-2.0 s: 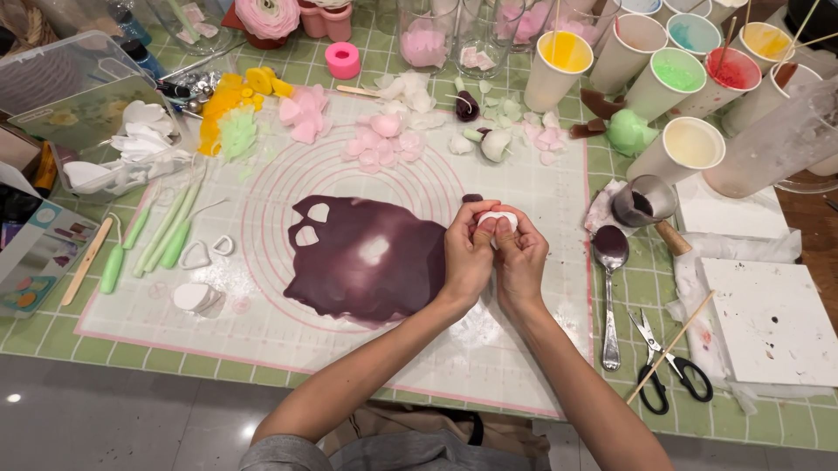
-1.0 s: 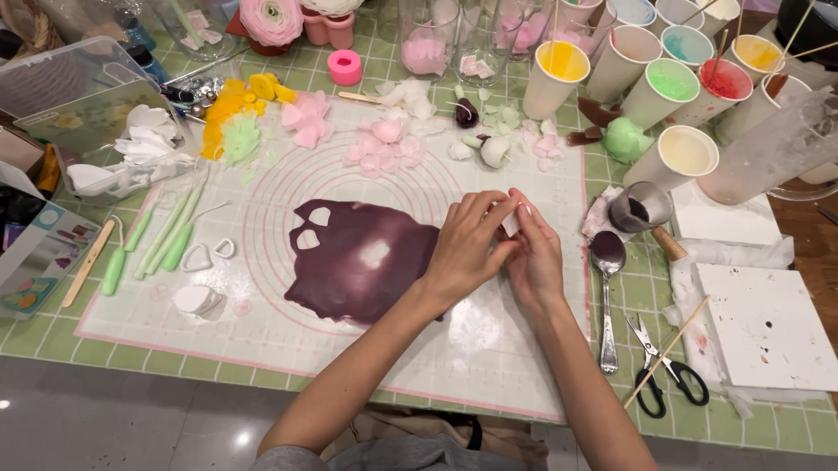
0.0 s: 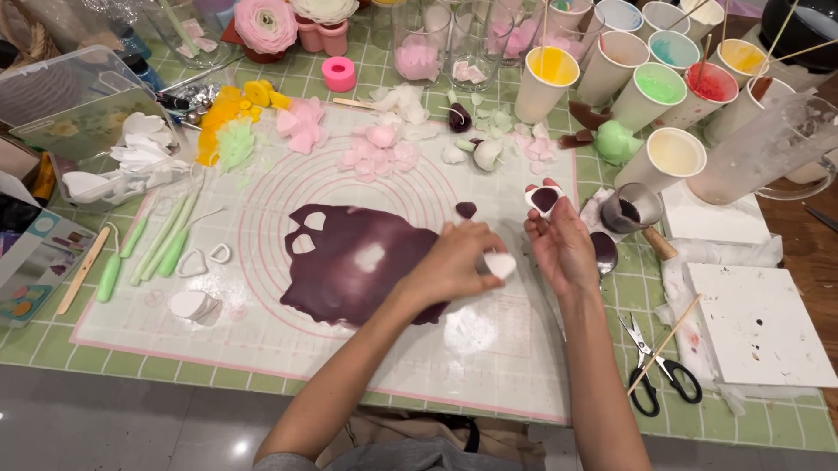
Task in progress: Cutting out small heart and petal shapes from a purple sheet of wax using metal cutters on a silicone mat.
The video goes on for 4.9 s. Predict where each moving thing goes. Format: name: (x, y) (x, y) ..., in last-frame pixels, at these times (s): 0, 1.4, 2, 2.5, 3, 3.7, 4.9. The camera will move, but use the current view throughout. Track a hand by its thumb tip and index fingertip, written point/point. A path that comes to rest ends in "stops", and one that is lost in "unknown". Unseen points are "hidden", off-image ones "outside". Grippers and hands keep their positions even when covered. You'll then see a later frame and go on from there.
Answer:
white petal mold, top half: (499, 264) (501, 281) stops
white petal mold, bottom half: (543, 200) (507, 219) (506, 222) (504, 225) (500, 229) (497, 235) hidden
purple wax petal: (543, 200) (504, 217) (504, 221) (504, 223) (500, 225) hidden (477, 213)
left hand: (502, 285)/(500, 254) (486, 215)/(490, 196) (489, 216)/(493, 206) (486, 212)/(481, 204) (478, 230)/(504, 208) (484, 230)/(492, 225) (474, 209)/(476, 194)
right hand: (566, 200)/(546, 182) (516, 222)/(499, 203) (528, 210)/(498, 211) (530, 211)/(505, 214) (520, 212)/(503, 219) (508, 215)/(497, 222) (499, 219)/(495, 208)

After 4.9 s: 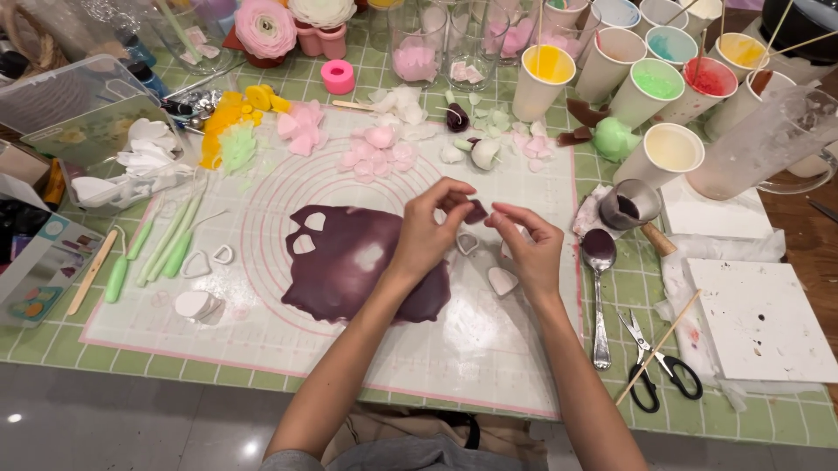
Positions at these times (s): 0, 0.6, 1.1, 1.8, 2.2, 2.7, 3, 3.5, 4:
white petal mold, bottom half: hidden (529, 232) (529, 230) (533, 227) (507, 240) (399, 244) (372, 235) (362, 230) (359, 227)
purple wax petal: (475, 212) (441, 190) (427, 192) stops
small white petal cutter: (467, 243) (467, 243) (467, 243) (456, 247) (342, 230) (314, 233) stops
left hand: (472, 208)/(473, 193) (441, 182)/(447, 167) (435, 168)/(436, 153) (448, 254)/(464, 228) (358, 239)/(348, 192) (326, 243)/(317, 198) (329, 242)/(322, 197) (329, 241)/(323, 200) (325, 241)/(321, 217)
right hand: (497, 217)/(493, 206) (532, 199)/(518, 204) (531, 198)/(517, 204) (542, 196)/(529, 199) (497, 208)/(496, 197) (368, 248)/(367, 232) (341, 242)/(342, 220) (335, 238)/(336, 217) (330, 239)/(335, 219)

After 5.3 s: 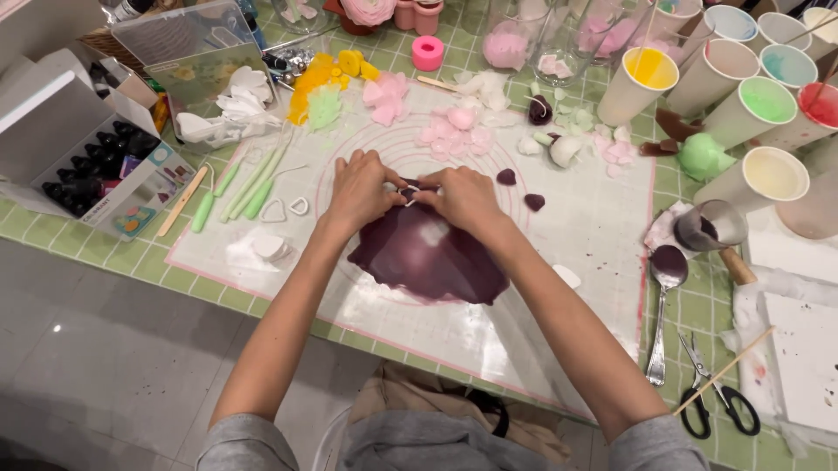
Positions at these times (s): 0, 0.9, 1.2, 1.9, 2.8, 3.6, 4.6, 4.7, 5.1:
white petal mold, bottom half: hidden (502, 224) (505, 229) (572, 221) (588, 246) (598, 253) (572, 225) (568, 225) (565, 229)
purple wax petal: hidden hidden hidden (540, 190) (555, 217) (585, 208) (565, 216) (562, 220) (562, 229)
small white petal cutter: (409, 195) (409, 199) (408, 201) (544, 192) (559, 216) (560, 252) stops
left hand: (402, 204)/(399, 186) (405, 213)/(411, 191) (407, 213)/(410, 191) (535, 193)/(538, 177) (560, 217)/(559, 211) (548, 258)/(573, 241) (561, 220)/(561, 215) (560, 220)/(556, 214) (562, 224)/(559, 220)
right hand: (416, 198)/(423, 182) (475, 220)/(474, 210) (478, 224)/(478, 214) (542, 213)/(551, 177) (573, 225)/(565, 217) (595, 216)/(583, 217) (593, 218)/(570, 202) (585, 222)/(564, 203) (581, 224)/(554, 212)

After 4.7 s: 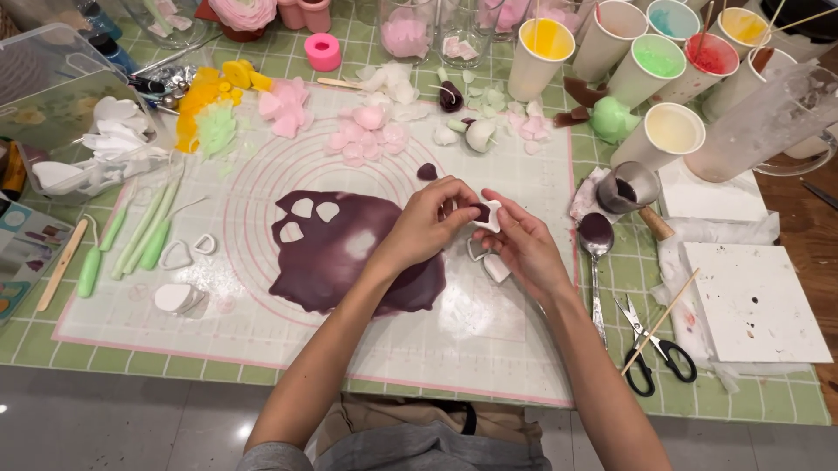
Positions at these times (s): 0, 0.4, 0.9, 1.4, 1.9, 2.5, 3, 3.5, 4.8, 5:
white petal mold, top half: (496, 268) (496, 268) (496, 268) (496, 268) (496, 268) (496, 268) (496, 268) (498, 269) (490, 209) (490, 215)
white petal mold, bottom half: (488, 216) (486, 220) (485, 221) (487, 219) (487, 223) (483, 217) (509, 205) (525, 200) (504, 216) (499, 223)
purple wax petal: (481, 212) (482, 221) (485, 216) (481, 216) (480, 227) (483, 221) (510, 206) (525, 200) (505, 215) hidden
left hand: (478, 213)/(473, 208) (480, 218)/(477, 214) (479, 216)/(479, 209) (471, 214)/(475, 203) (473, 224)/(477, 219) (479, 218)/(479, 205) (478, 208)/(476, 200) (500, 293)/(503, 260) (494, 228)/(495, 193) (498, 236)/(499, 199)
right hand: (503, 211)/(481, 194) (500, 213)/(474, 204) (504, 211)/(477, 202) (508, 207)/(478, 204) (502, 211)/(473, 208) (488, 225)/(472, 204) (514, 210)/(505, 186) (534, 205)/(523, 182) (522, 204)/(499, 201) (519, 205)/(492, 203)

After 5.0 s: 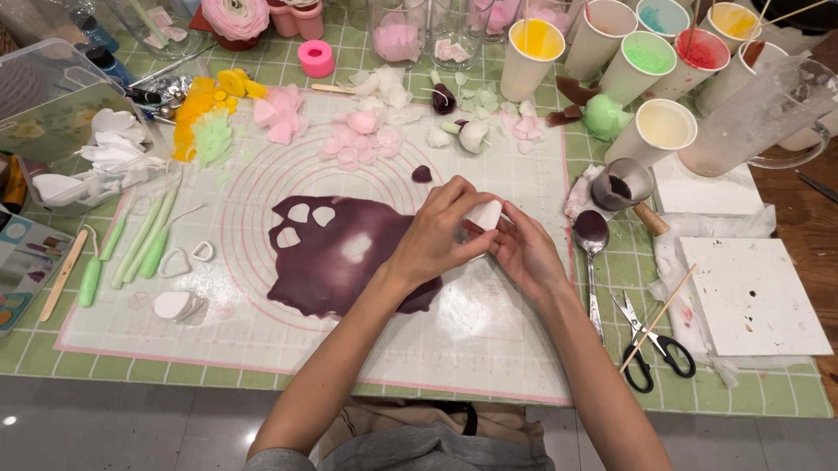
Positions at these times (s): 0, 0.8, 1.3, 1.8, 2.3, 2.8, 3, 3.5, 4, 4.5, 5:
white petal mold, top half: (484, 215) (494, 209) (498, 201) (496, 206) (492, 210) (493, 211) (492, 204) (502, 205) (484, 206) (485, 205) (478, 196)
white petal mold, bottom half: (494, 222) (500, 215) (499, 210) (497, 214) (493, 219) (494, 218) (494, 211) (508, 203) stops
left hand: (491, 236)/(492, 199) (483, 207)/(480, 169) (495, 218)/(497, 182) (499, 219)/(498, 201) (494, 216)/(492, 204) (493, 216)/(491, 203) (495, 213)/(493, 196) (501, 240)/(500, 190) (489, 228)/(483, 185) (487, 226)/(484, 186) (481, 216)/(480, 179)
right hand: (513, 204)/(486, 203) (505, 210)/(488, 191) (509, 218)/(499, 190) (504, 218)/(497, 201) (499, 216)/(491, 204) (500, 215)/(490, 204) (502, 213)/(491, 196) (510, 203)/(495, 187) (502, 211)/(491, 191) (502, 211)/(490, 192) (514, 204)/(497, 186)

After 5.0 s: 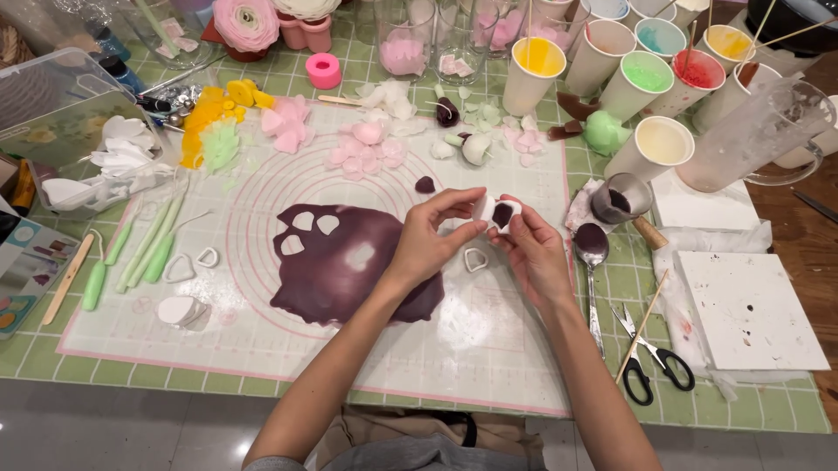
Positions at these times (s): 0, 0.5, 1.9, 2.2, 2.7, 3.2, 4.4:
white petal mold, top half: (483, 208) (495, 272) stops
white petal mold, bottom half: (505, 215) (534, 208) (506, 220) (504, 225) (503, 223) (501, 224) (520, 240)
purple wax petal: (503, 215) (534, 207) (498, 222) (494, 223) (495, 225) (493, 221) (492, 218)
left hand: (485, 227)/(485, 191) (500, 299)/(503, 264) (499, 237)/(488, 226) (495, 237)/(486, 229) (487, 230)/(486, 222) (487, 231)/(488, 223) (473, 208)/(470, 210)
right hand: (517, 217)/(501, 199) (558, 211)/(532, 190) (513, 227)/(505, 211) (507, 230)/(503, 215) (504, 229)/(505, 213) (500, 232)/(503, 212) (502, 223)/(494, 215)

